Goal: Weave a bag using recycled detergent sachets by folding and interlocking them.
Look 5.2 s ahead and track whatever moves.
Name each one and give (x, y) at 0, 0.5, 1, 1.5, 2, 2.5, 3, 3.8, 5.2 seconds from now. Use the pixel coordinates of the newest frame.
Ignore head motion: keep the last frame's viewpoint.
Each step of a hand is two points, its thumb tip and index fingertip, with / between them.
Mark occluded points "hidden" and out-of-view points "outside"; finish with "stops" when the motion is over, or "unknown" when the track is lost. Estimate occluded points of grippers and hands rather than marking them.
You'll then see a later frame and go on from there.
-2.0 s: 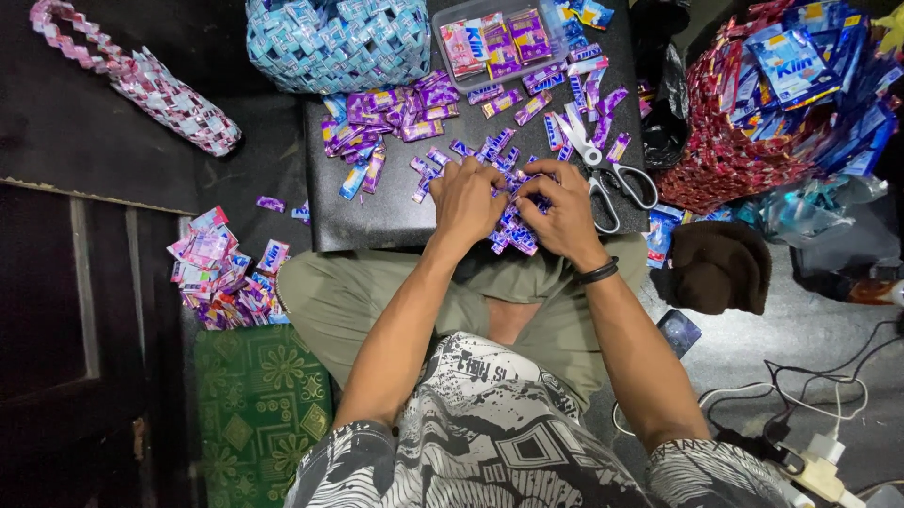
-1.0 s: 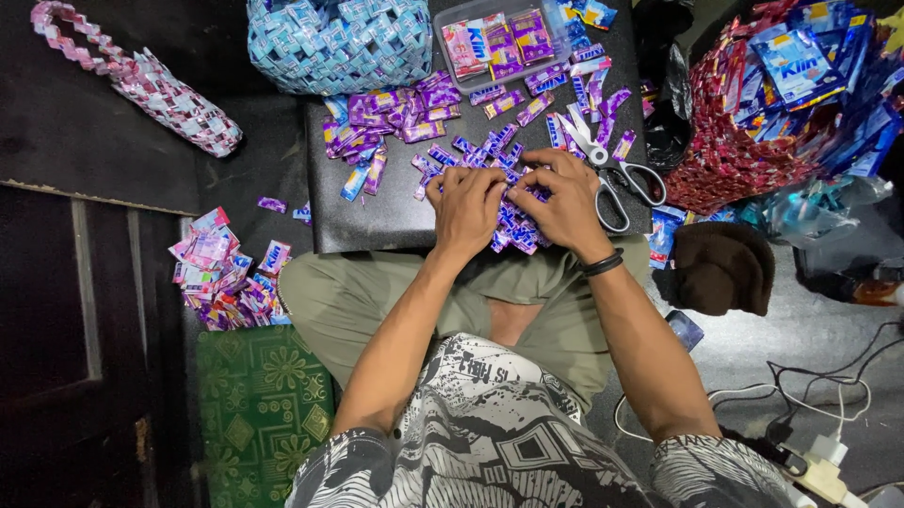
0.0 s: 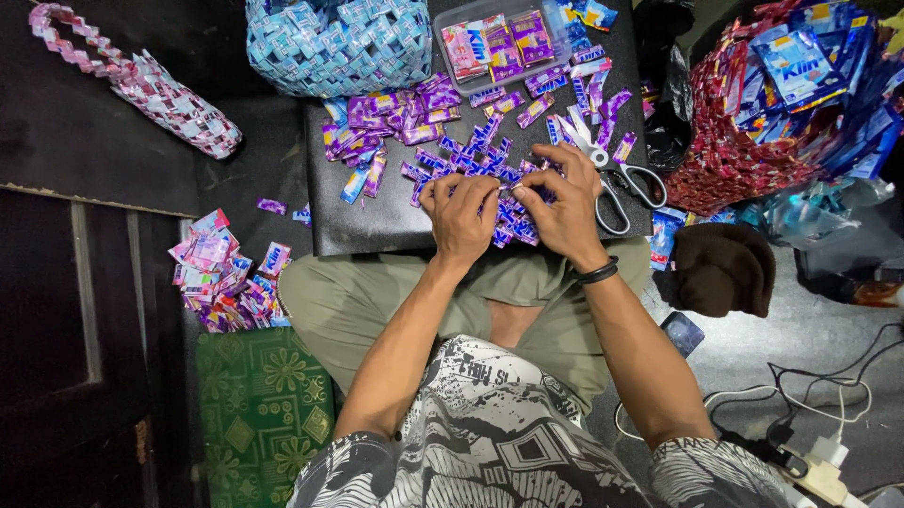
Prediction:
left hand: (496, 186)/(498, 185) (501, 183)/(498, 176) (506, 186)/(504, 182) (507, 185)/(506, 183) (505, 182)/(502, 186) (504, 181)/(501, 188) (501, 181)/(495, 192) (504, 182)/(499, 180) (512, 186)/(515, 170)
right hand: (516, 189)/(523, 186) (518, 187)/(524, 184) (523, 183)/(522, 183) (523, 180)/(521, 179) (517, 176)/(522, 177) (514, 175)/(519, 176) (513, 181)/(515, 176) (511, 184)/(512, 180) (513, 174)/(517, 168)

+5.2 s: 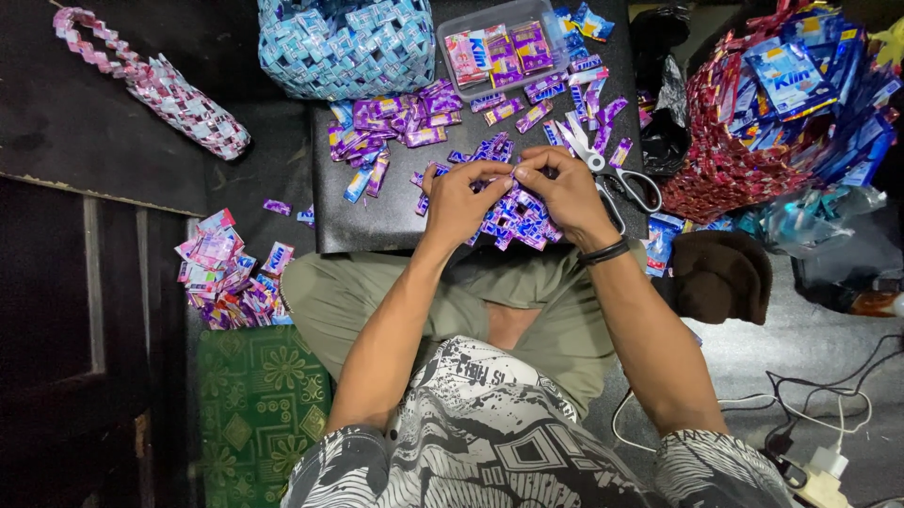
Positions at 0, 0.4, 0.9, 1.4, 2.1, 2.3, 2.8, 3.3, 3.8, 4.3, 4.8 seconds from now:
left hand: (512, 184)/(515, 169) (510, 183)/(513, 170) (504, 180)/(503, 173) (504, 182)/(504, 177) (500, 185)/(502, 174) (492, 187)/(491, 164) (500, 186)/(499, 171) (499, 177)/(498, 173) stops

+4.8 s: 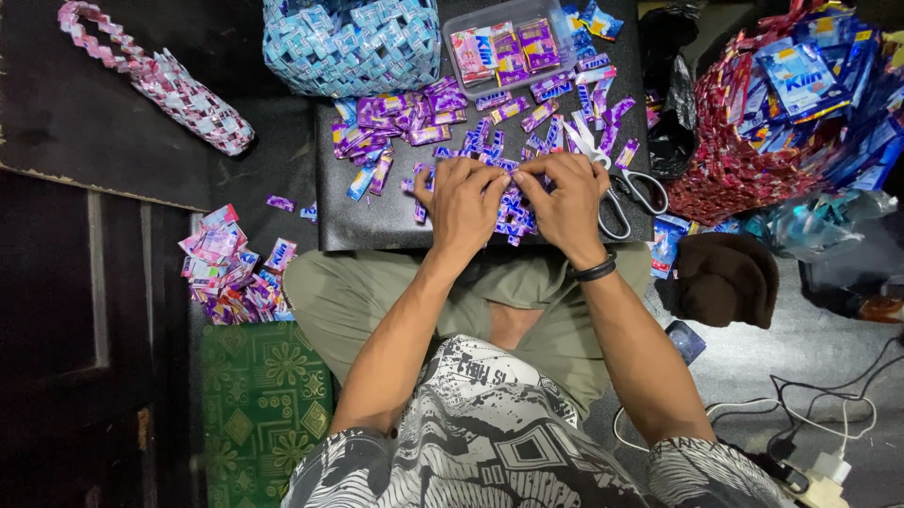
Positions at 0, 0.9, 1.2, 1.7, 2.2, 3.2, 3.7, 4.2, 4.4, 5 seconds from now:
left hand: (504, 177)/(501, 178) (508, 188)/(498, 173) (497, 193)/(496, 170) (496, 198)/(493, 197) (500, 198)/(500, 186) (505, 185)/(510, 185) (504, 181)/(502, 184) stops
right hand: (515, 176)/(519, 171) (516, 180)/(517, 177) (514, 183)/(516, 183) (509, 191)/(511, 183) (510, 191)/(516, 177) (527, 201)/(523, 203) (530, 189)/(532, 178) (522, 160)/(529, 161) (523, 162)/(523, 158) (514, 154)/(523, 160)

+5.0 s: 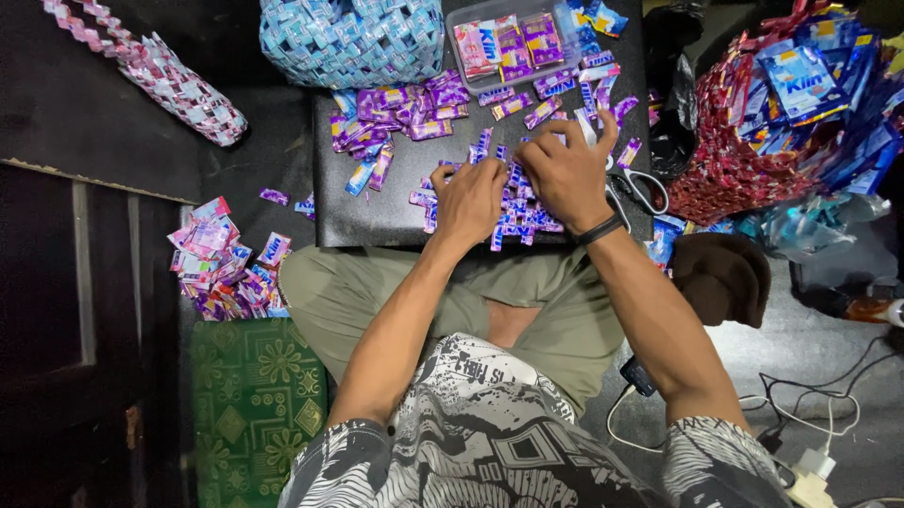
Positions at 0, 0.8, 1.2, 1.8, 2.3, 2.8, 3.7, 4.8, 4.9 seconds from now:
right hand: (516, 149)/(524, 155) (519, 184)/(521, 183) (517, 172)/(519, 164) (518, 171)/(515, 167) (518, 177)/(521, 170) (523, 172)/(522, 167) (520, 172)/(519, 167) (519, 179)/(520, 172) (519, 181)/(519, 173)

